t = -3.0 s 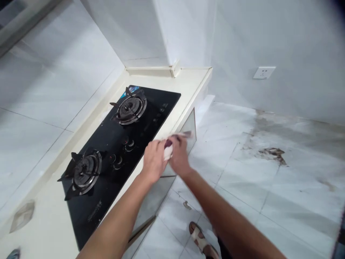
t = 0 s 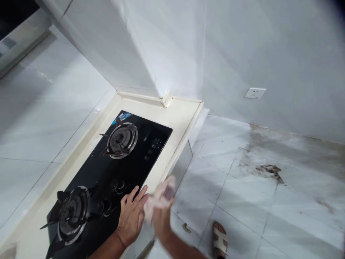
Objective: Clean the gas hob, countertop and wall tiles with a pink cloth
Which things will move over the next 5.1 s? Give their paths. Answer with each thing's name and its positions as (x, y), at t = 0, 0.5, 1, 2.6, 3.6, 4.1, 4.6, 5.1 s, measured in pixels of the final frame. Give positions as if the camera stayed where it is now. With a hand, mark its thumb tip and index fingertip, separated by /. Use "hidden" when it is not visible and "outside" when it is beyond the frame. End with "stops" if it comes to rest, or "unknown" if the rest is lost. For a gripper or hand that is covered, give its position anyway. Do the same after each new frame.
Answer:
pink and purple cloth: hidden (193, 129) hidden hidden outside (156, 224) outside (149, 224)
left hand: (140, 208)/(149, 197) (141, 208)/(149, 197) (140, 206)/(148, 198) outside/(127, 254) outside/(125, 253) outside/(127, 255) stops

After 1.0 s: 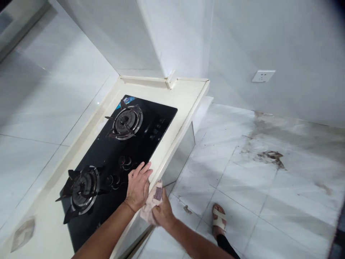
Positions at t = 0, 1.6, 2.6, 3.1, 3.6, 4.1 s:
pink and purple cloth: hidden hidden (136, 241) (160, 195) (142, 225) (155, 194)
left hand: (146, 180)/(153, 173) (134, 245)/(135, 218) (133, 251)/(133, 217) stops

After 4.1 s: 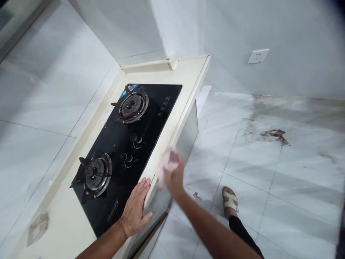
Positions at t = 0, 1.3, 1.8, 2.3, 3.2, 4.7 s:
pink and purple cloth: (168, 164) (170, 164) (159, 194) (147, 227) outside outside
left hand: (153, 214)/(151, 187) (126, 241)/(127, 226) outside outside outside outside

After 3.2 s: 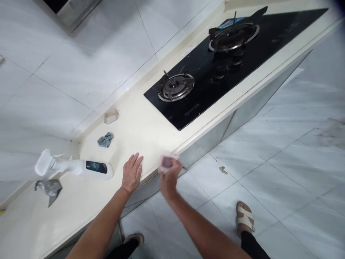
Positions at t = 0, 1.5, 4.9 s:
pink and purple cloth: (168, 163) (149, 183) hidden
right hand: (162, 168)/(169, 157) (147, 183)/(157, 176) (195, 135)/(190, 132)

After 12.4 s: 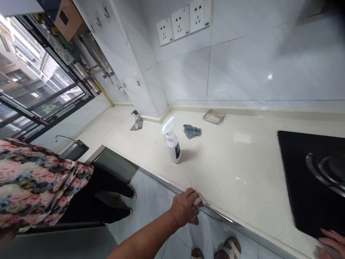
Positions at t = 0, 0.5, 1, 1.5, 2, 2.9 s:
pink and purple cloth: (196, 203) (146, 173) (183, 192) (255, 226) outside hidden
left hand: (194, 210)/(199, 196) (149, 176)/(152, 171) (178, 196)/(181, 186) (251, 238)/(260, 227) outside unknown

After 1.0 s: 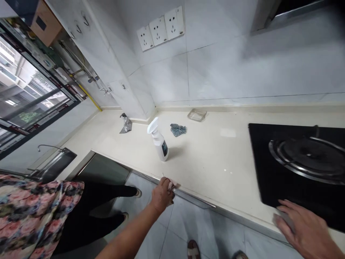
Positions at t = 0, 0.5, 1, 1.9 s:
pink and purple cloth: (172, 187) (232, 207) (327, 239) outside
left hand: (167, 191)/(170, 182) (229, 218)/(236, 207) (322, 250)/(325, 239) unknown
right hand: (273, 216)/(271, 210) (288, 213)/(281, 203) outside outside

